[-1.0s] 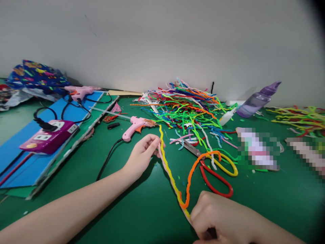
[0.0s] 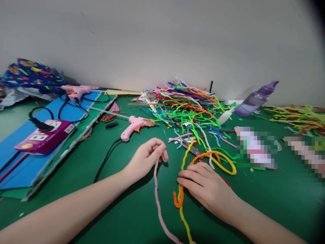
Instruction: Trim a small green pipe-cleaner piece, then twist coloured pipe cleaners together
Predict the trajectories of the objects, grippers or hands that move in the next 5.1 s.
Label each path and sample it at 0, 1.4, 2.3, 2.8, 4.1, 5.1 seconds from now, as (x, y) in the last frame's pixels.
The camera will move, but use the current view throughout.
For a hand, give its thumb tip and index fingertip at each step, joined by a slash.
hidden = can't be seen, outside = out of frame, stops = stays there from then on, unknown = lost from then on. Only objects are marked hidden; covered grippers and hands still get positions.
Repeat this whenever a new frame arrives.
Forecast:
long pink pipe cleaner: (158, 205) (158, 215) (158, 220) stops
long yellow pipe cleaner: (181, 203) (181, 203) (172, 205) (162, 204) (167, 205) (168, 208)
bent orange pipe cleaner: (190, 165) (207, 124) (202, 128) stops
left hand: (166, 145)/(166, 150) (175, 167)/(178, 172) (176, 171)/(176, 176) (170, 161)/(171, 165) stops
right hand: (188, 186)/(179, 182) (212, 156)/(202, 142) (190, 186)/(179, 183) (190, 188)/(179, 185) (186, 208)/(177, 196) (188, 187)/(181, 178)

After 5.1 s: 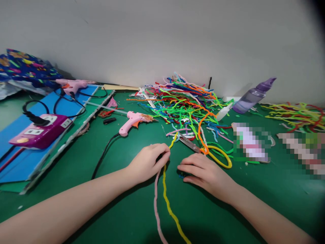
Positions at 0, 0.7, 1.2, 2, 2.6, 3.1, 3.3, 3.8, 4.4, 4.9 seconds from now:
long pink pipe cleaner: (155, 209) (156, 206) (156, 207) (160, 195) (149, 198) (160, 193) (163, 192) (163, 191) (165, 198) (165, 202)
long yellow pipe cleaner: (166, 199) (166, 197) (168, 195) (169, 191) (169, 191) (171, 192) (170, 192) (169, 193) (171, 199) (172, 201)
left hand: (169, 154)/(169, 159) (169, 154)/(169, 158) (171, 157)/(173, 162) (149, 133)/(149, 141) (165, 144)/(164, 148) (164, 140)/(163, 145) (165, 141)/(165, 148) (167, 145)/(169, 148) (168, 150)/(168, 154) (170, 154)/(170, 158)
right hand: (186, 180)/(179, 171) (210, 149)/(202, 139) (189, 170)/(177, 160) (184, 181)/(172, 177) (168, 168)/(178, 171) (172, 180)/(174, 184) (171, 184)/(174, 188) (171, 188)/(172, 191) (175, 170)/(176, 176) (170, 166)/(161, 170)

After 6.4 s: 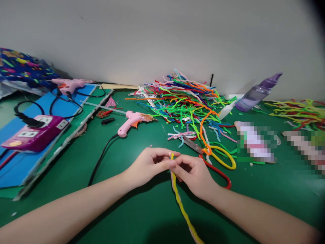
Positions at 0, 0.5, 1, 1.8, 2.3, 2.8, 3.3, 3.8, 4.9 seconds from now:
long pink pipe cleaner: (181, 205) (181, 206) (184, 206) (185, 213) (180, 215) (170, 211) (173, 208) (179, 203) (176, 199)
long yellow pipe cleaner: (182, 208) (183, 208) (184, 209) (194, 209) (199, 211) (186, 211) (183, 209) (185, 203) (186, 198)
left hand: (177, 164)/(180, 158) (176, 162)/(181, 166) (175, 158)/(180, 160) (170, 152)/(164, 167) (174, 155)/(172, 167) (171, 152)/(171, 161) (172, 152)/(172, 162) stops
right hand: (169, 169)/(172, 174) (170, 167)/(172, 175) (171, 166)/(170, 174) (170, 168)/(177, 180) (170, 171)/(174, 182) (169, 175)/(177, 184) (170, 174)/(175, 182) (171, 178)/(176, 184) (194, 180)/(194, 176)

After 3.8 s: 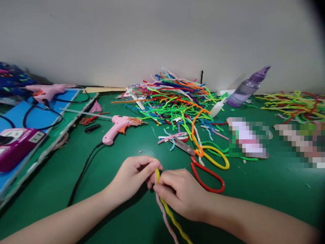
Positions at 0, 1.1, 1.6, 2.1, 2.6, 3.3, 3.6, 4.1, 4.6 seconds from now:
long pink pipe cleaner: (165, 218) (162, 214) (163, 218) (163, 219) (165, 224) (168, 226) (168, 224) stops
long yellow pipe cleaner: (172, 218) (174, 211) (176, 218) (175, 218) (179, 221) (183, 222) (182, 221) (180, 218) (182, 221)
smartphone with lit timer screen: (247, 138) (247, 138) (247, 138) (253, 131) (182, 166) (189, 165) (207, 154) (249, 142) (241, 138)
green pipe cleaner: (220, 149) (220, 149) (220, 149) (224, 149) (177, 201) (172, 192) (184, 180) (192, 179) (192, 179)
right hand: (157, 189)/(163, 195) (178, 194)/(179, 188) (243, 151)/(253, 148) (242, 143)/(251, 136) (187, 195)/(199, 152) (192, 194)/(208, 153) (205, 180)/(225, 145) (244, 154)/(252, 141) (237, 149)/(252, 132)

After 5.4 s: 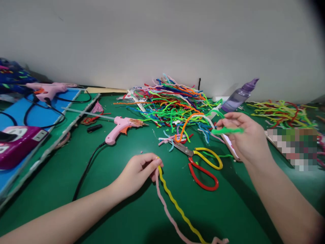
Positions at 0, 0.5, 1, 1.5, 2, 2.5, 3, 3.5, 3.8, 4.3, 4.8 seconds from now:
long pink pipe cleaner: (168, 213) (165, 213) (166, 213) (152, 211) (152, 204) (153, 205) (151, 207) (150, 205) stops
long yellow pipe cleaner: (180, 211) (178, 210) (180, 210) (156, 211) (156, 204) (157, 205) (155, 206) (156, 204) stops
green pipe cleaner: (223, 130) (212, 104) (213, 110) hidden hidden hidden hidden hidden hidden hidden hidden
red and yellow scissors: (192, 155) (192, 155) (192, 155) (192, 155) (192, 155) (192, 155) (192, 155) (191, 154) (191, 154) (195, 141) (201, 132)
left hand: (162, 160)/(162, 169) (162, 159)/(162, 169) (160, 155)/(159, 165) (155, 151)/(154, 161) (157, 152)/(160, 163) (156, 153)/(157, 164) (159, 157)/(159, 169) (156, 151)/(156, 163) stops
right hand: (223, 120)/(224, 119) (215, 118)/(208, 111) (172, 166)/(172, 168) (148, 182)/(148, 196) (149, 183)/(150, 195) (149, 184)/(154, 198) (149, 190)/(154, 201) (195, 157)/(197, 152) (198, 166)/(202, 158) (200, 151)/(204, 143) (205, 141)/(209, 135)

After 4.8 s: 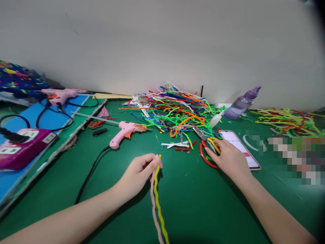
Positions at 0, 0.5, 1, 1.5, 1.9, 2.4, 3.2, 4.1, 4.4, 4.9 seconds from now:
long pink pipe cleaner: (154, 212) (154, 217) (154, 217) (153, 215) (153, 216) (158, 216) (173, 214) (170, 212) (170, 213) (171, 215)
long yellow pipe cleaner: (159, 212) (160, 217) (160, 218) (159, 215) (159, 216) (163, 216) (177, 212) (173, 209) stops
short pale pink pipe cleaner: hidden hidden hidden (182, 102) (178, 95) (172, 130) (164, 130) hidden hidden hidden
pale blue pipe cleaner: hidden hidden hidden hidden hidden hidden hidden (172, 97) (174, 86) (163, 127)
red pipe cleaner: hidden hidden hidden hidden (176, 94) (144, 115) stops
right hand: (208, 148)/(213, 142) (207, 142)/(209, 133) (199, 114)/(194, 112) (190, 109)/(191, 109) (190, 98)/(191, 101) (173, 152)/(175, 159) (187, 141)/(186, 145) (182, 107)/(179, 106) (189, 89)/(184, 87) (185, 128)/(178, 129)

